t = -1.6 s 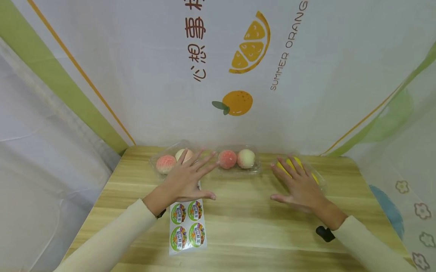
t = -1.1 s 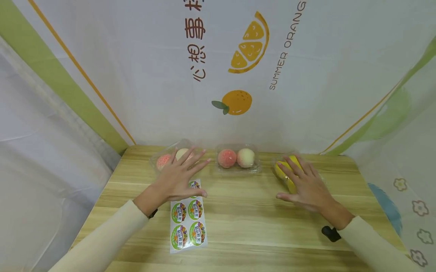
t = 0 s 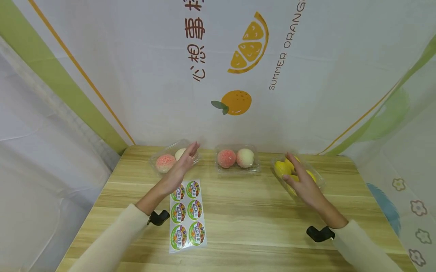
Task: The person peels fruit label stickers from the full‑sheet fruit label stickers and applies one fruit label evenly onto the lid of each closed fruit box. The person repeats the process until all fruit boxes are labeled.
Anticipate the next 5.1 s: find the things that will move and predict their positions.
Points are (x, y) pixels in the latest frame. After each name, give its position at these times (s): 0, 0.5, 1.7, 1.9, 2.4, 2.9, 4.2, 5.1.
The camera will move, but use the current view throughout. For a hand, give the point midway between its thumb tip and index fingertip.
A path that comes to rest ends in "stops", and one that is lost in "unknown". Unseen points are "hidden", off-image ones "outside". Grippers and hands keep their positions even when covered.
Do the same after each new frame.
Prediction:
clear plastic box with two peaches: (236, 159) (236, 159) (236, 160) (236, 160) (236, 160) (236, 159) (237, 165) (238, 175)
left hand: (191, 148) (204, 158) (212, 164) (213, 165) (214, 165) (214, 166) (214, 171) (213, 181)
right hand: (281, 164) (269, 162) (254, 166) (254, 167) (253, 169) (253, 168) (254, 174) (256, 186)

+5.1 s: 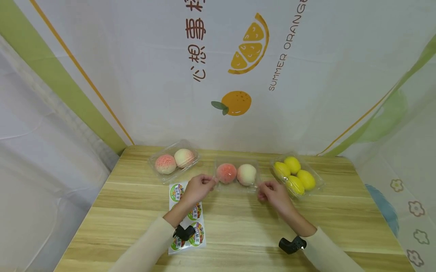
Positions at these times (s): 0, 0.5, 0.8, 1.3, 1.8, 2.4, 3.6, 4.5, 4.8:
clear plastic box with two peaches: (237, 175) (239, 180) (240, 183) stops
left hand: (212, 181) (213, 187) (214, 190) (214, 194) (214, 195) (214, 195) (170, 195) stops
right hand: (256, 187) (258, 194) (260, 197) (261, 200) (262, 201) (261, 201) (263, 199) stops

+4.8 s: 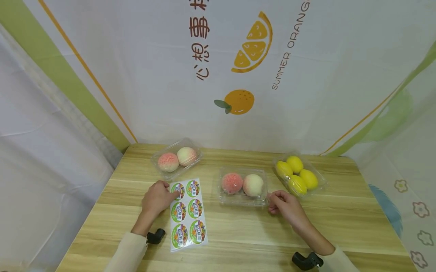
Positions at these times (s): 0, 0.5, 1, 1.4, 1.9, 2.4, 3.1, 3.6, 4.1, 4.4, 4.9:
white sheet of round fruit labels: (187, 212) (187, 211) (187, 211) (187, 212) (187, 215) (189, 214) (192, 215) (196, 214) (198, 215) (199, 214) (201, 212)
round green fruit label sticker: (178, 190) (177, 191) (177, 191) (177, 191) (178, 193) (180, 190) (183, 190) (190, 189) (193, 190) (194, 189) (195, 186)
left hand: (170, 191) (170, 190) (170, 189) (170, 193) (172, 196) (177, 193) (180, 192) (188, 193) (193, 200) (194, 197) (194, 193)

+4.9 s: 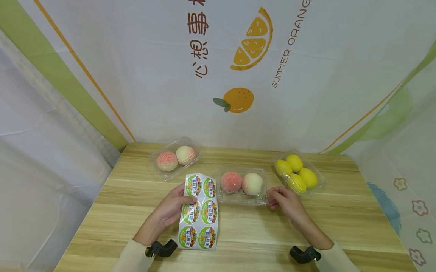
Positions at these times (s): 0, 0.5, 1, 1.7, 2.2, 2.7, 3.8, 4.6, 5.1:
white sheet of round fruit labels: (200, 212) (204, 210) (219, 203) (237, 203) (243, 205) (246, 207) stops
round green fruit label sticker: (194, 185) (197, 183) (211, 176) (229, 174) (236, 176) (239, 177) stops
left hand: (193, 192) (198, 190) (213, 183) (231, 181) (238, 182) stops
right hand: (266, 193) (266, 193) (265, 192) (264, 191) (271, 180) (271, 163) (239, 171) stops

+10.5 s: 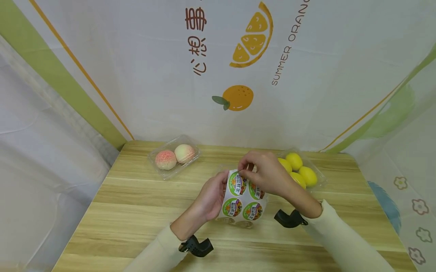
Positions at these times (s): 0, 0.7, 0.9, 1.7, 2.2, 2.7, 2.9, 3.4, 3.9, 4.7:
white sheet of round fruit labels: (243, 204) (242, 203) (241, 202) (239, 199) (237, 197) (237, 197) (236, 197) (238, 194) (222, 193) (191, 197)
round green fruit label sticker: (237, 183) (237, 183) (236, 183) (235, 179) (234, 178) (235, 176) (235, 176) (237, 174) (243, 171) (248, 173)
left hand: (232, 176) (232, 178) (232, 178) (229, 177) (226, 177) (224, 175) (223, 175) (219, 175) (198, 176) (163, 186)
right hand: (237, 172) (237, 173) (237, 173) (237, 171) (239, 170) (240, 170) (240, 170) (242, 169) (248, 168) (253, 170)

